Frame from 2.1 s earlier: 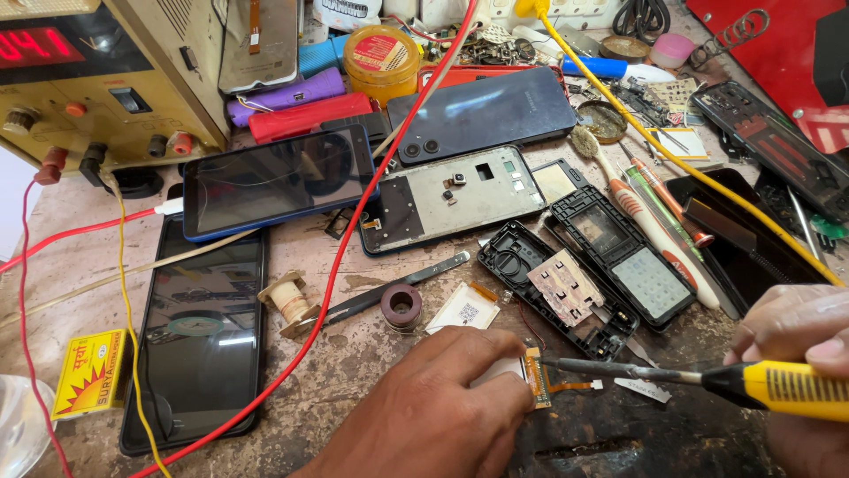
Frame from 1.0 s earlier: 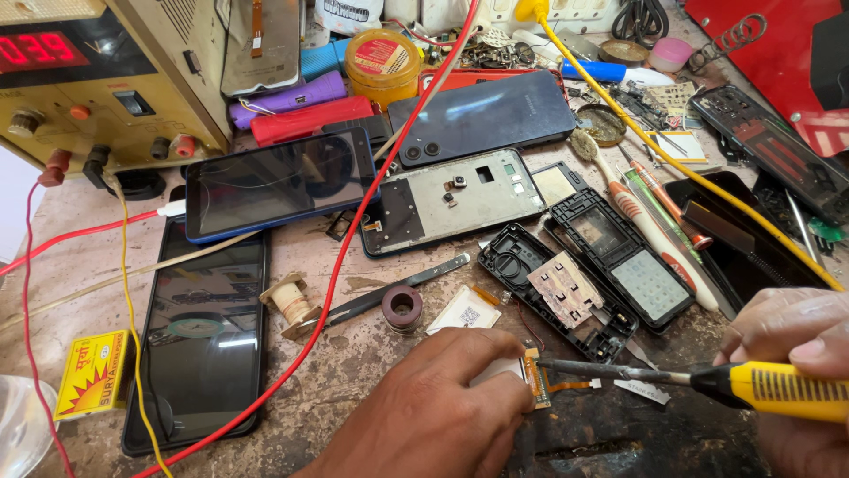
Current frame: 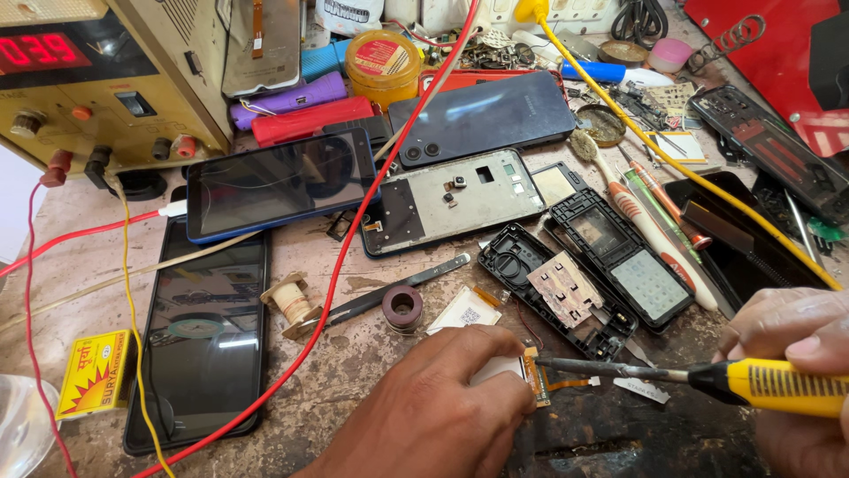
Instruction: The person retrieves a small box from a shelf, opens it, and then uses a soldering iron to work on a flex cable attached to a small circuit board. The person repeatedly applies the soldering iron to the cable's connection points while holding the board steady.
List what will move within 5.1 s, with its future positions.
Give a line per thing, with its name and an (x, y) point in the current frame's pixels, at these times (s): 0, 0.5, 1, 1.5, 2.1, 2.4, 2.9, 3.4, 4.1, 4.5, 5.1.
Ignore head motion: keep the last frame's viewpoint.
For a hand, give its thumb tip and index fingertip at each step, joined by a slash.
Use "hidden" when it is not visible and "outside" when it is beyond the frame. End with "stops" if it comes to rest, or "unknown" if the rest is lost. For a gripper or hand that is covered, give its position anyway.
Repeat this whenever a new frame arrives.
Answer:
yellow and black soldering iron: (723, 381) (766, 372) (738, 392) (725, 392) (723, 385) (722, 386) (720, 386) (719, 388) stops
small white-backed LCD with orange flex cable: (508, 372) (517, 397) (513, 394) (509, 393) (509, 392) (510, 395) stops
left hand: (509, 427)/(518, 407) (502, 423)/(534, 354) (497, 430)/(534, 335) (504, 423)/(533, 317) (502, 418)/(529, 315) (499, 422)/(528, 314) (495, 427)/(531, 310) (495, 427)/(534, 305) (498, 429)/(546, 310) stops
right hand: (844, 373)/(793, 341) (770, 350)/(799, 326) (795, 419)/(814, 347) (819, 411)/(797, 352) outside/(798, 343) outside/(795, 345) outside/(791, 344) outside/(794, 350) outside/(797, 356) outside/(793, 350) outside/(795, 352)

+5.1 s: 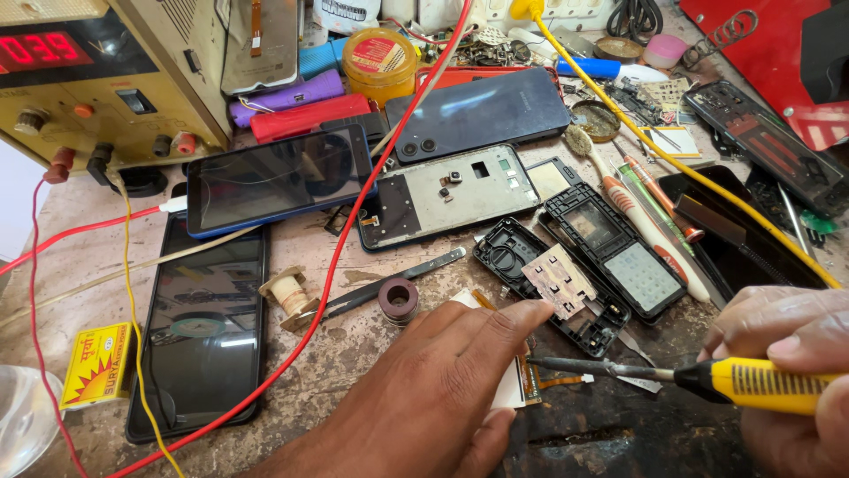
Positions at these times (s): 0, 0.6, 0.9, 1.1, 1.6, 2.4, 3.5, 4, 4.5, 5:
yellow and black soldering iron: (708, 380) (712, 384) (729, 379) (715, 384) (714, 380) (756, 377) (776, 387) (803, 380) (810, 355) (813, 356)
small white-backed LCD with orange flex cable: (509, 388) (512, 389) (493, 379) (497, 387) (499, 385) (493, 382) (475, 347) (478, 354) (445, 341) (462, 363)
left hand: (498, 418)/(539, 298) (498, 422)/(541, 301) (484, 412)/(521, 287) (484, 419)/(521, 292) (481, 417)/(518, 296) (507, 420)/(524, 300) (477, 327)/(512, 330) (483, 327)/(515, 333) (486, 345)/(494, 337) (468, 319)/(492, 324)
right hand: outside/(788, 342) (845, 381)/(789, 348) outside/(804, 344) (837, 386)/(785, 348) outside/(790, 347) (761, 353)/(773, 347) (735, 360)/(781, 351) (774, 342)/(796, 361) (780, 319)/(792, 344) (791, 308)/(789, 330)

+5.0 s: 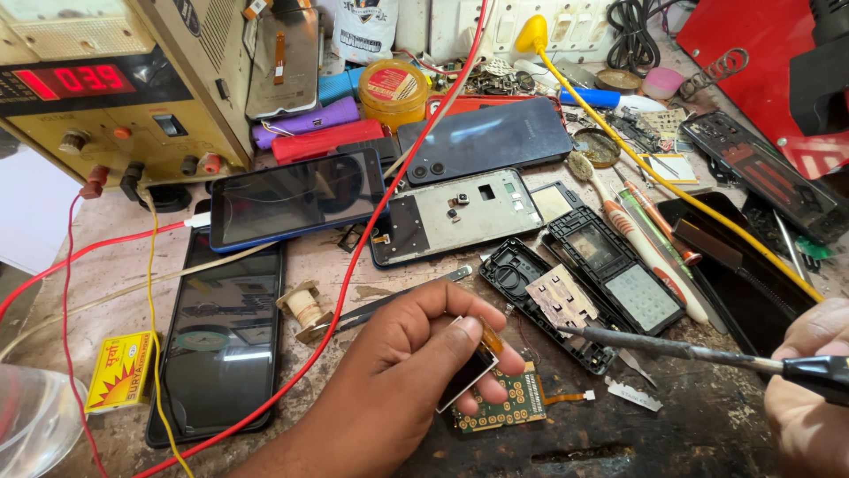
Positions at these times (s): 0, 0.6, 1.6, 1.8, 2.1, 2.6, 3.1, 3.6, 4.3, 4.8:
yellow and black soldering iron: (809, 373) (806, 357) (779, 346) (788, 355) (790, 362) (782, 359) (782, 356) (793, 291) (671, 302) (722, 317)
small white-backed LCD with orange flex cable: (468, 368) (460, 358) (507, 383) (507, 381) (519, 375) (508, 384) (508, 380) (528, 381) (557, 386) (544, 393)
small green circuit board with orange ribbon: (503, 402) (503, 402) (503, 402) (503, 402) (503, 402) (503, 402) (503, 402) (548, 386) (565, 415) (525, 464)
left hand: (474, 326)/(496, 332) (501, 356)/(510, 344) (511, 422)/(520, 400) (506, 419)/(521, 395) (506, 420)/(515, 396) (505, 422)/(513, 398) (518, 434)/(520, 398) (524, 437)/(518, 382) (533, 442)/(547, 399) (514, 432)/(549, 391)
right hand: (786, 326)/(785, 347) (811, 326)/(793, 345) (807, 325)/(784, 352) (813, 331)/(787, 356) (830, 348)/(798, 362) (825, 330)/(802, 359) (812, 329)/(796, 337) (844, 337)/(824, 316) (617, 387)/(694, 338) (716, 406)/(738, 350)

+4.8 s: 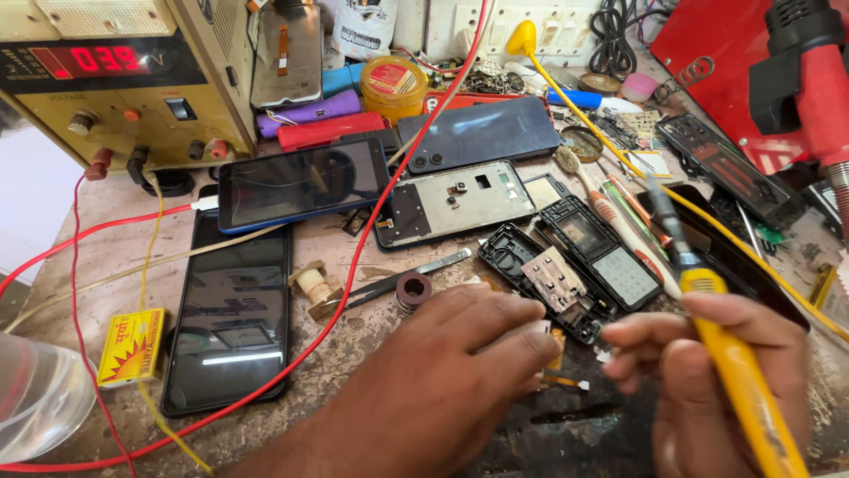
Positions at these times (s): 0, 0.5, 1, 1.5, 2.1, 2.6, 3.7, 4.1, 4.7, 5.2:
yellow and black soldering iron: (698, 276) (789, 312) (766, 305) (696, 271) (702, 297) (690, 306) (729, 284) (740, 274) (741, 260) (748, 328)
small white-backed LCD with orange flex cable: (544, 341) (506, 338) (515, 342) (503, 329) (503, 329) (502, 324) stops
small green circuit board with orange ribbon: (537, 378) (526, 357) (528, 350) (517, 335) (518, 332) stops
left hand: (517, 377)/(548, 340) (511, 382)/(513, 351) (509, 378)/(515, 342) (500, 373)/(496, 335) (499, 368)/(501, 322) (500, 364)/(489, 334) (501, 364)/(494, 330) stops
right hand: (692, 352)/(711, 306) (843, 341)/(809, 320) (791, 268)/(769, 269) (741, 221)/(721, 230) (685, 259)/(717, 255) (678, 269)/(699, 264) (741, 283)/(719, 298) (734, 280)/(723, 299) (721, 289)/(723, 304) (708, 336)/(719, 334)

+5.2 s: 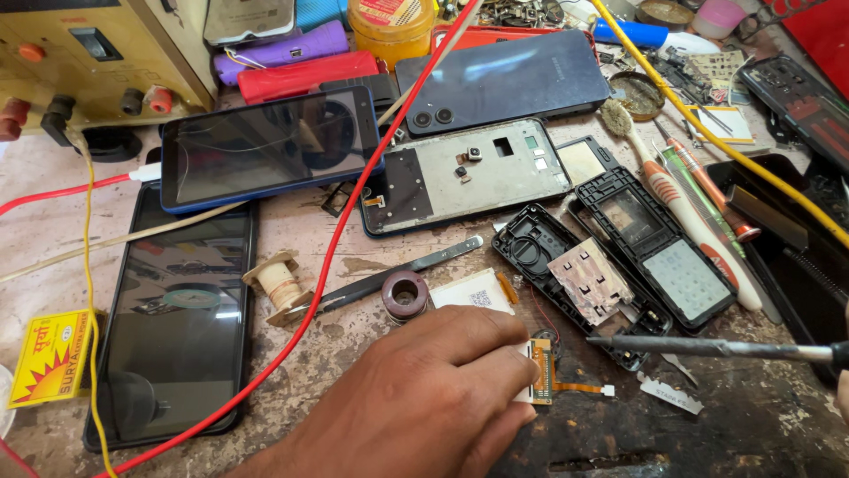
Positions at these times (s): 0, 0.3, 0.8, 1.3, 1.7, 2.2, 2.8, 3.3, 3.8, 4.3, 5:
yellow and black soldering iron: (825, 355) (825, 366) (805, 383) (772, 388) (773, 387) (765, 389) (774, 389) (780, 390) (771, 388) (769, 393) (775, 396)
small white-backed LCD with orange flex cable: (525, 372) (523, 372) (524, 371) (520, 374) (520, 373) (520, 374) (520, 374) (519, 375) (517, 375) (516, 376) (515, 392)
small green circuit board with orange ribbon: (543, 378) (540, 378) (541, 378) (535, 380) (535, 379) (536, 381) (535, 380) (535, 382) (532, 382) (530, 381) (530, 391)
right hand: (771, 360)/(783, 356) (785, 399)/(799, 386) (807, 400)/(816, 380) (782, 403)/(791, 378) (790, 407)/(790, 388) (786, 401)/(783, 373) (787, 396)/(797, 380) (778, 400)/(796, 388) (780, 396)/(781, 378) (784, 404)/(789, 391) (788, 410)/(790, 393)

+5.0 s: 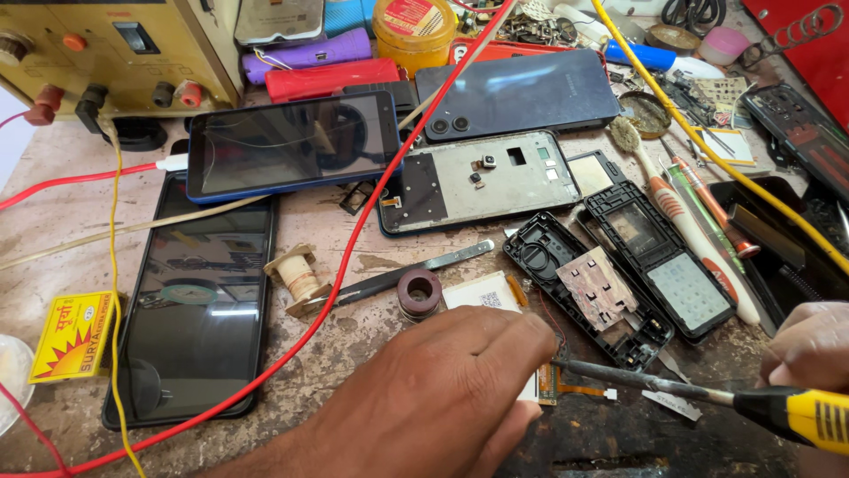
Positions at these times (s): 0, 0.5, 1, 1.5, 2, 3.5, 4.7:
yellow and black soldering iron: (768, 406) (771, 404) (771, 402) (796, 346) (776, 318) (771, 328) (713, 351)
small white-backed LCD with orange flex cable: (532, 385) (531, 384) (527, 383) (546, 396) hidden (520, 391) (520, 391)
small green circuit board with orange ribbon: (548, 384) (548, 382) (546, 382) (553, 396) (555, 402) (561, 397) (561, 397)
left hand: (521, 424)/(534, 359) (523, 423)/(543, 322) (523, 423)/(543, 320) (528, 423)/(538, 365) (535, 427)/(541, 379) (440, 351)/(442, 344) (457, 344)/(447, 337)
right hand: (781, 420)/(783, 404) (781, 414)/(787, 401) (771, 407)/(781, 395) (813, 353)/(780, 354) (839, 297)/(799, 298) (789, 284)/(762, 304) (826, 359)/(802, 331)

